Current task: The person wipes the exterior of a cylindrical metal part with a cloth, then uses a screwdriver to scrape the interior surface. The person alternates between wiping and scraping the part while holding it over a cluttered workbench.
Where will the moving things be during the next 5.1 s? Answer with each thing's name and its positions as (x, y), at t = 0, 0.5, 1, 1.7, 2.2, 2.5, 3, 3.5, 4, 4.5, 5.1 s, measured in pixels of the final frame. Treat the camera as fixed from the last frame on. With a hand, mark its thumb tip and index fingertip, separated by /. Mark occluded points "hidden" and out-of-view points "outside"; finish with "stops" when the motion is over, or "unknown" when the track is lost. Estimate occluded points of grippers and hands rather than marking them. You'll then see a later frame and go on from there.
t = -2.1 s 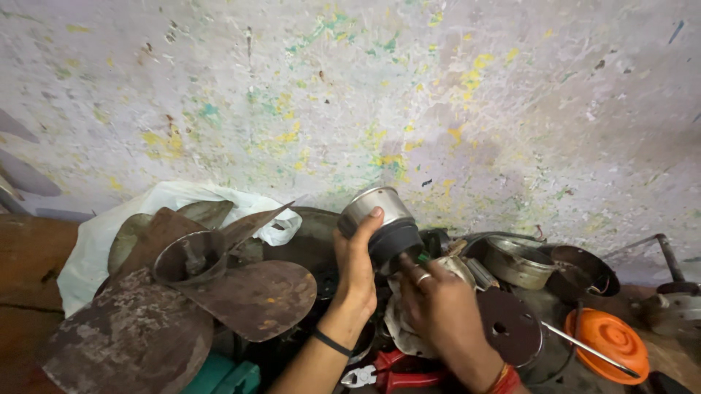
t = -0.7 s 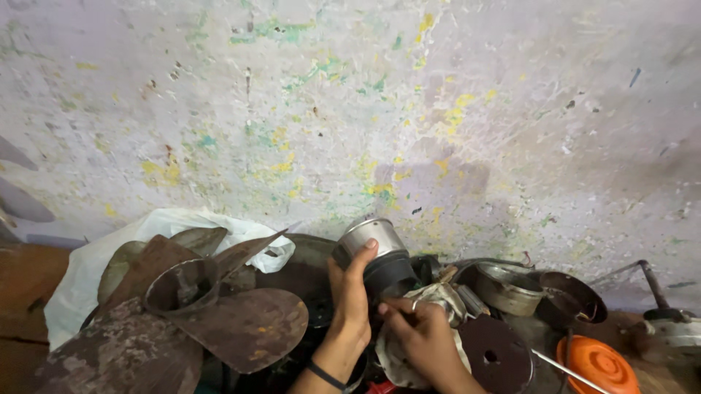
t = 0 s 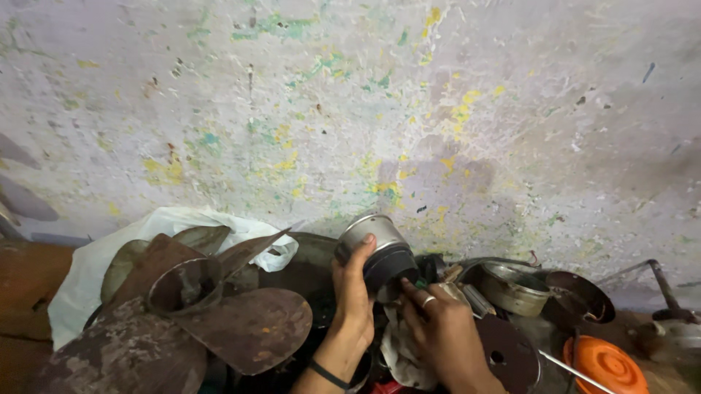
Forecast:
steel mixer jar with black base: (380, 254) (383, 257) (382, 257) (382, 257) (382, 261) (379, 263) (382, 261) (383, 258) (396, 259) (390, 253) (374, 259)
small dark piece of sandpaper: (403, 282) (400, 287) (404, 288) (401, 290) (403, 289) (403, 289) (404, 289) (445, 259) (436, 275) (415, 282) (387, 292)
left hand: (367, 241)/(361, 244) (371, 245)/(358, 246) (371, 246)/(365, 243) (368, 249)/(354, 248) (369, 248)/(359, 246) (365, 251)/(364, 245) (368, 251)/(363, 245) (345, 245)/(372, 243) (356, 245)/(381, 240) (359, 248)/(376, 242) (343, 246)/(368, 244)
right hand: (406, 310)/(406, 292) (402, 313)/(404, 294) (401, 311)/(402, 296) (401, 312)/(403, 296) (402, 317)/(403, 296) (399, 313)/(399, 301) (400, 313)/(400, 298) (447, 286)/(448, 263) (431, 293)/(429, 275) (419, 299)/(415, 284) (410, 317)/(394, 291)

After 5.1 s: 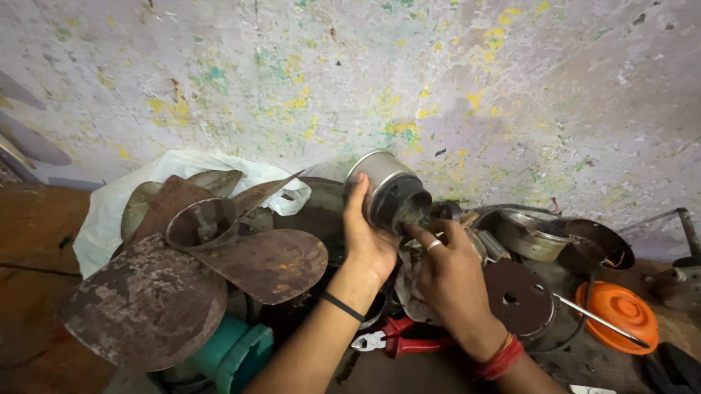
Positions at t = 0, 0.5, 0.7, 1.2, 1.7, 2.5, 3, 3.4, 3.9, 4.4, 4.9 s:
long green-handled screwdriver: (556, 297) (556, 297) (556, 297) (556, 297) (556, 297) (472, 250) (465, 262) (510, 240) (604, 212) (540, 245) (517, 240)
dirty white cloth rag: (414, 280) (414, 280) (414, 280) (414, 280) (425, 277) (431, 309) stops
left hand: (357, 177)/(383, 178) (364, 179)/(381, 178) (365, 179)/(387, 179) (349, 179)/(375, 176) (341, 177)/(367, 171) (348, 177)/(370, 171) stops
right hand: (426, 249)/(410, 223) (415, 255)/(408, 220) (403, 250)/(401, 223) (411, 253)/(404, 240) (420, 289)/(415, 260) (476, 257)/(482, 249) (468, 266)/(484, 256) (488, 226)/(492, 222) (599, 213)/(598, 201) (567, 232)/(574, 233) (448, 254)/(458, 275)

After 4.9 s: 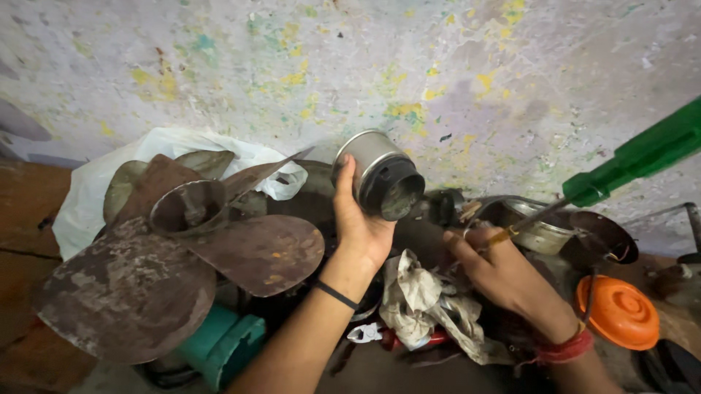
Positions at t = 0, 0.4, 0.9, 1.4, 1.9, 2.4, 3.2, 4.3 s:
steel mixer jar with black base: (381, 175) (376, 172) (384, 175) (390, 178) (388, 176) (389, 178) (382, 177) (400, 186)
long green-handled screwdriver: (520, 227) (574, 230) (542, 271) (526, 280) (526, 281) (526, 294) (507, 298) (528, 315)
left hand: (343, 159)/(372, 155) (341, 158)/(365, 155) (351, 158)/(373, 155) (364, 161)/(382, 160) (359, 162)/(380, 160) (354, 162)/(378, 157) (342, 164)/(378, 159) (357, 163)/(402, 167)
right hand: (448, 239)/(457, 261) (487, 200)/(466, 209) (451, 235)/(442, 225) (434, 241)/(430, 232) (430, 242)/(427, 240) (426, 240)/(428, 239) (416, 242)/(417, 247) (429, 253)/(430, 251)

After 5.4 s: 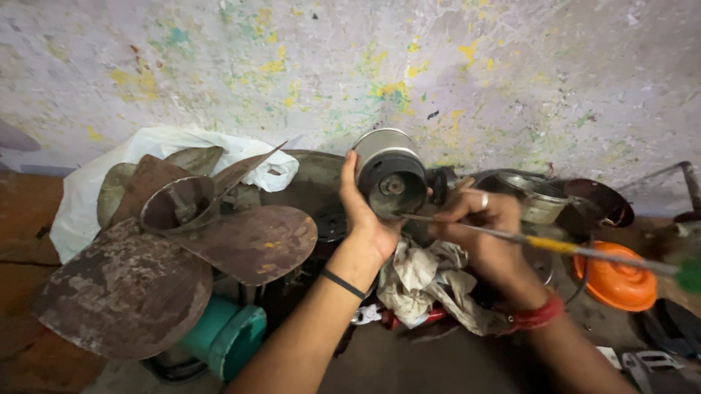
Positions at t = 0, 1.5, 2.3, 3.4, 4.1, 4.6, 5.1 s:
steel mixer jar with black base: (390, 173) (392, 171) (395, 172) (379, 167) stops
long green-handled screwdriver: (551, 245) (540, 245) (556, 253) (534, 279) (512, 285) (518, 285) (520, 274)
left hand: (345, 155)/(395, 155) (348, 152)/(385, 154) (351, 151)/(387, 151) (336, 159)/(365, 148) (333, 162)/(363, 148) (328, 162)/(356, 148) (333, 164)/(357, 152)
right hand: (434, 228)/(440, 229) (431, 228)/(441, 226) (433, 230)/(438, 232) (438, 229)/(437, 229) (422, 226)/(425, 224) (436, 212)/(441, 211) (429, 217)/(429, 219)

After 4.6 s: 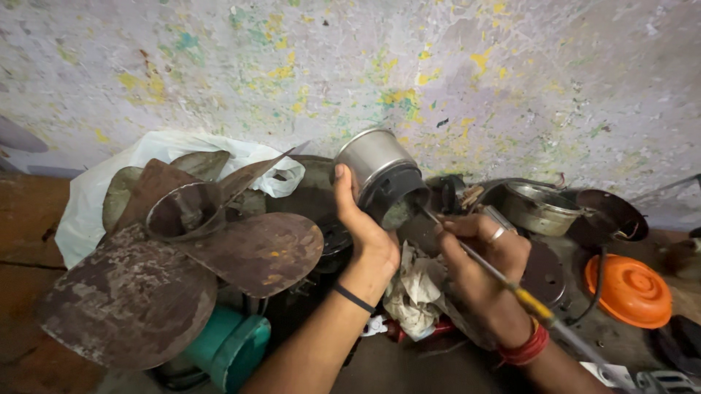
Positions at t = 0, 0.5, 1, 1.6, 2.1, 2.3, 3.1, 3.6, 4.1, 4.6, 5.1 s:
long green-handled screwdriver: (532, 304) (534, 293) (525, 303) (530, 292) (535, 288) (532, 277) (538, 269) (559, 222) (566, 220) (559, 226) (544, 241)
right hand: (447, 226)/(451, 225) (439, 230)/(439, 232) (437, 234)/(435, 233) (435, 236)/(435, 239) (435, 232)/(437, 237) (436, 232)/(441, 238) (437, 233)/(440, 236) (455, 220)/(457, 229) (449, 218)/(453, 233) (446, 220)/(457, 237) (438, 224)/(452, 243)

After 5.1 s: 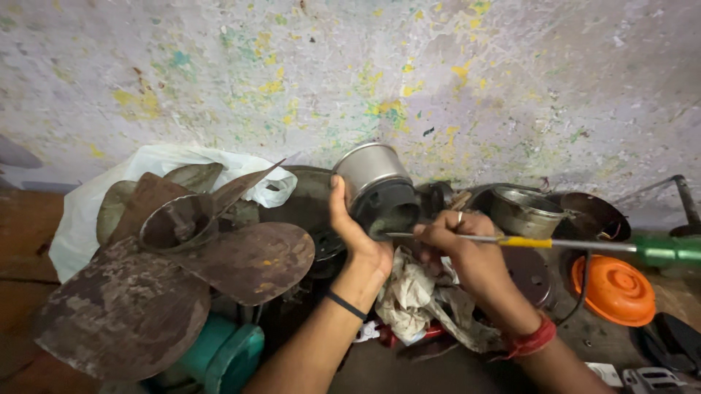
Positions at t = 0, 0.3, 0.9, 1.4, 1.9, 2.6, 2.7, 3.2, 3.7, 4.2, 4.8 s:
long green-handled screwdriver: (527, 242) (534, 238) (529, 267) (549, 249) (535, 259) (540, 246) (527, 251) (517, 261) (533, 251) (540, 248) (519, 267)

